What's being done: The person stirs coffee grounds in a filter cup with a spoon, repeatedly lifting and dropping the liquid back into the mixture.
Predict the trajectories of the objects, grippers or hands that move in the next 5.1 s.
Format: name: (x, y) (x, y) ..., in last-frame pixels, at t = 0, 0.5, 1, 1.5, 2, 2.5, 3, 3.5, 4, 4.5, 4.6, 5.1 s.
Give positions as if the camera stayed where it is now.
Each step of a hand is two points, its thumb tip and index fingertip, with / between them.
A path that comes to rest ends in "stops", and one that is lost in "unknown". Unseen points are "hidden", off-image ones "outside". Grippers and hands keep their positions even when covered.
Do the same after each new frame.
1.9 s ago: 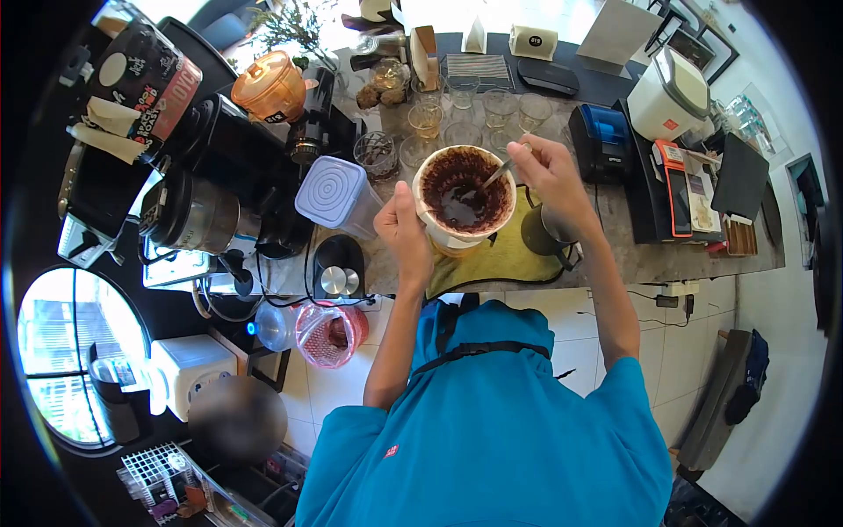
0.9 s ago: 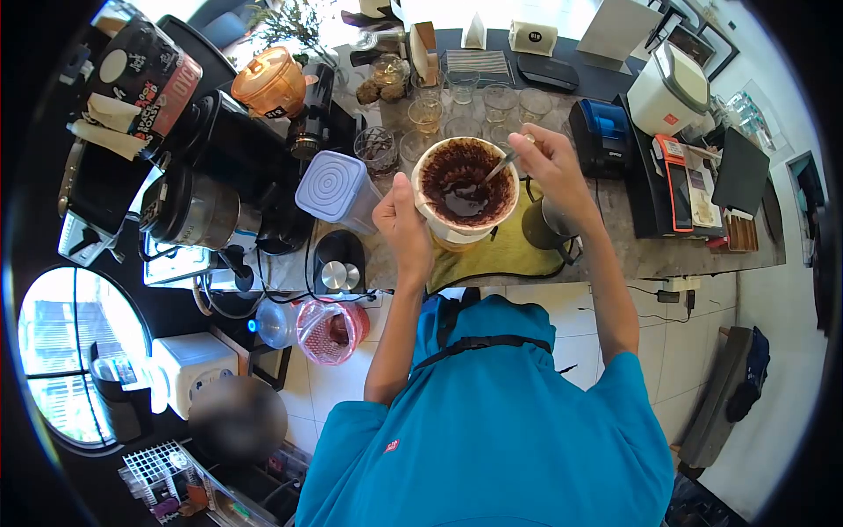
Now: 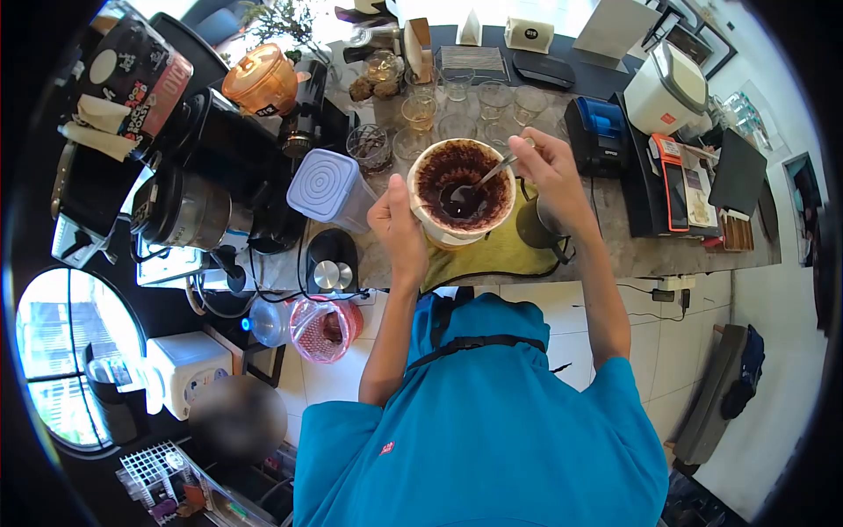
metal spoon with teal handle: (495, 171) (501, 172) (498, 181) (491, 173) (496, 165) (492, 167) (484, 153) (479, 154) (496, 156) (485, 172) (484, 182) (478, 169)
left hand: (391, 178)/(429, 195) (396, 179)/(432, 197) (393, 182)/(428, 202) (386, 172)/(423, 186) (386, 170)/(420, 180) (386, 173)/(423, 181) (385, 170)/(420, 181) (381, 161)/(416, 168) (387, 160)/(422, 165) (389, 163)/(423, 171) stops
right hand: (513, 141)/(517, 163) (519, 149)/(533, 163) (536, 143)/(537, 167) (500, 154)/(514, 165) (538, 126)/(536, 148) (508, 137)/(515, 162) (501, 129)/(513, 139) (489, 118)/(505, 142) (509, 135)/(523, 144) (495, 176)/(498, 170) (496, 166)/(503, 166) (481, 164)/(491, 157)

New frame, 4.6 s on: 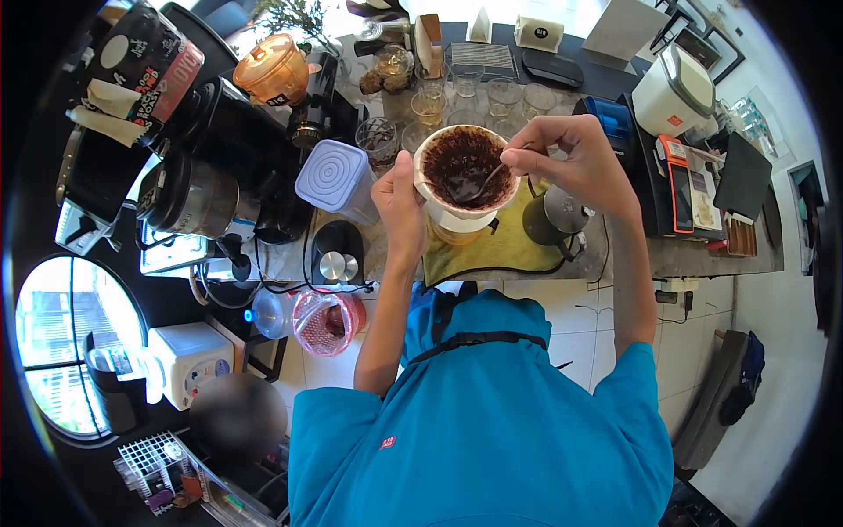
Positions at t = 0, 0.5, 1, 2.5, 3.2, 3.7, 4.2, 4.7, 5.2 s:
white coffee dripper with paper filter and grounds: (466, 174) (468, 175) (471, 173) (473, 175) (460, 175) (457, 171) (458, 167) (459, 133) (450, 138)
metal spoon with teal handle: (494, 174) (488, 162) (508, 153) (499, 155) (504, 140) (506, 153) (514, 146) (529, 108) (520, 106)
left hand: (399, 154)/(433, 165) (398, 158)/(433, 168) (400, 155)/(435, 165) (405, 156)/(438, 165) (394, 159)/(427, 173) (387, 153)/(420, 164) (387, 148)/(420, 159) (376, 101)/(411, 106) (372, 109)/(407, 116)
right hand: (507, 158)/(513, 159) (492, 157)/(501, 151) (525, 148)/(521, 136) (508, 140)/(520, 146) (544, 121)/(546, 127) (545, 157)/(540, 159) (562, 150)/(556, 155) (580, 107)/(569, 111) (568, 101)/(558, 105)

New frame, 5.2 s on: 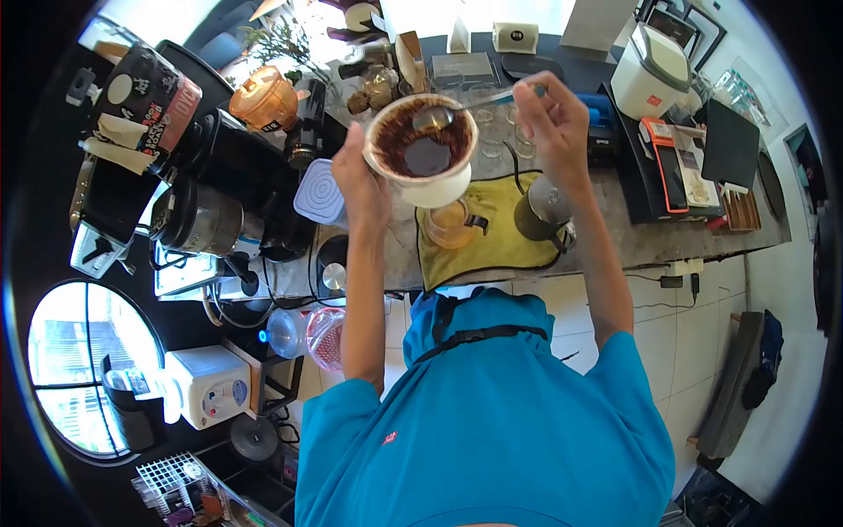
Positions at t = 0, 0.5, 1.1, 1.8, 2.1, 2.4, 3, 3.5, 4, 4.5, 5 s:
white coffee dripper with paper filter and grounds: (421, 144) (436, 191) (441, 189) stops
metal spoon with teal handle: (476, 104) (482, 178) (474, 179) (469, 184) (471, 185) (469, 170) (468, 166) (455, 168) (451, 174) (449, 169) (458, 170)
left hand: (349, 127)/(382, 129) (386, 191)/(413, 197) (394, 184)/(417, 204) (380, 186)/(409, 193) (438, 233)/(414, 192) (459, 232)/(447, 196) (464, 218)/(448, 185) (460, 222)/(448, 193) (459, 222)/(448, 190) (461, 222)/(448, 190) (459, 227)/(450, 200)
right hand: (519, 92)/(512, 98) (509, 164)/(508, 176) (498, 169)/(496, 180) (489, 177)/(487, 190) (498, 173)/(496, 186) (490, 158)/(496, 172) (464, 159)/(479, 165) (464, 157)/(476, 160) (463, 176)/(460, 171) (447, 168)/(453, 163) (458, 170)/(462, 164)

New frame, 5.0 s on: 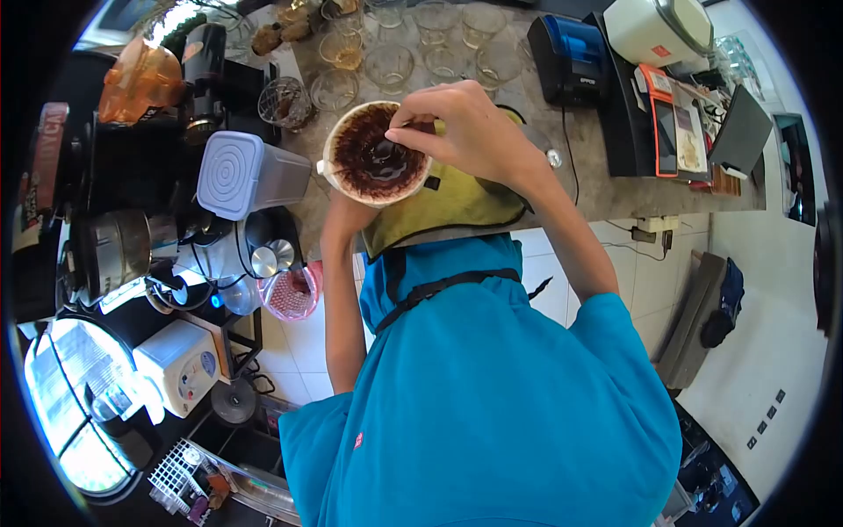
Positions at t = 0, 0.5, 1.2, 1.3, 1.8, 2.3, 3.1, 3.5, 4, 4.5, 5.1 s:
metal spoon with teal handle: (398, 134) (411, 124) (413, 120) (413, 120) (407, 126) (400, 129) (384, 138) (385, 138) (400, 126) (406, 113) (405, 128)
left hand: (404, 187)/(390, 153) (407, 191)/(386, 145) (406, 179)/(377, 140) (406, 179)/(377, 139) (404, 184)/(385, 144) (402, 181)/(379, 141) (405, 181)/(381, 137) unknown
right hand: (398, 136)/(403, 124) (425, 111)/(419, 99) (433, 87)/(453, 108) (425, 92)/(448, 110) (423, 85)/(441, 112) (398, 109)/(426, 119) (373, 135)/(400, 131) (375, 130)/(402, 127) (397, 96)/(431, 113) (414, 84)/(434, 96) (413, 94)/(439, 114)

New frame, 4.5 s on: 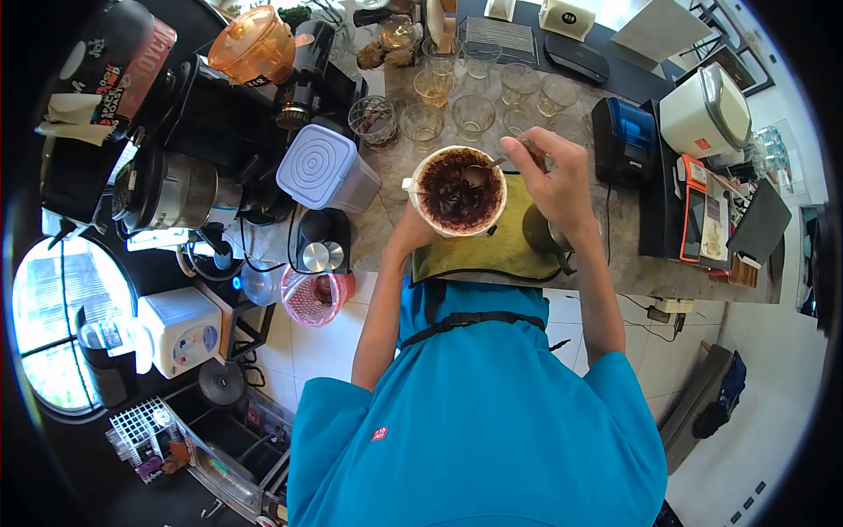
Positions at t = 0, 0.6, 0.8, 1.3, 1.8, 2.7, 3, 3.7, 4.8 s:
metal spoon with teal handle: (495, 162) (488, 174) (487, 173) (491, 173) (486, 176) (479, 192) (480, 195) (479, 176) (486, 181)
left hand: (470, 227)/(457, 174) (470, 222)/(458, 175) (471, 224)/(457, 176) (417, 219)/(406, 170) (402, 179)/(422, 175) (403, 179)/(421, 183) (405, 180)/(421, 183) (405, 182)/(421, 183) (405, 182)/(418, 192)
right hand: (509, 141)/(519, 155) (502, 148)/(516, 170) (499, 149)/(515, 164) (500, 155)/(516, 167) (482, 164)/(500, 173) (477, 198)/(481, 190) (482, 195)/(494, 190) (487, 171)/(492, 164) (499, 172)/(519, 176)

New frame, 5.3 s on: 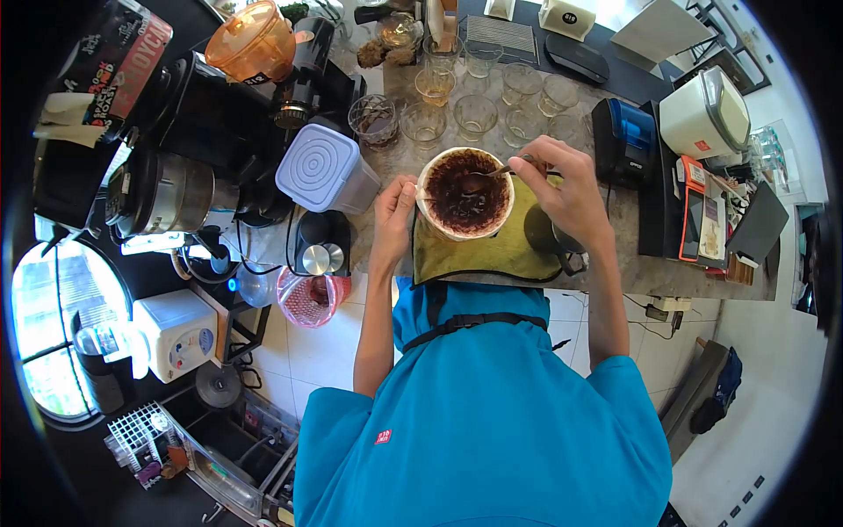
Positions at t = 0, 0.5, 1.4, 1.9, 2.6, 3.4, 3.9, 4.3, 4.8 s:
metal spoon with teal handle: (498, 171) (493, 174) (514, 153) (511, 167) (515, 178) (527, 177) (518, 179) (516, 180) (515, 171)
left hand: (410, 181)/(425, 193) (408, 179)/(425, 186) (388, 159)/(413, 174) (399, 182)/(418, 198) (393, 185)/(415, 196) (390, 185)/(412, 199) (387, 190)/(412, 199) (394, 186)/(411, 201) (388, 179)/(400, 194)
right hand: (514, 163)/(528, 169) (511, 160)/(520, 166) (553, 126)/(556, 139) (531, 139)/(537, 163) (536, 164)/(556, 179) (555, 163)/(567, 169) (551, 162)/(554, 178) (533, 160)/(540, 177) (534, 157)/(547, 165)

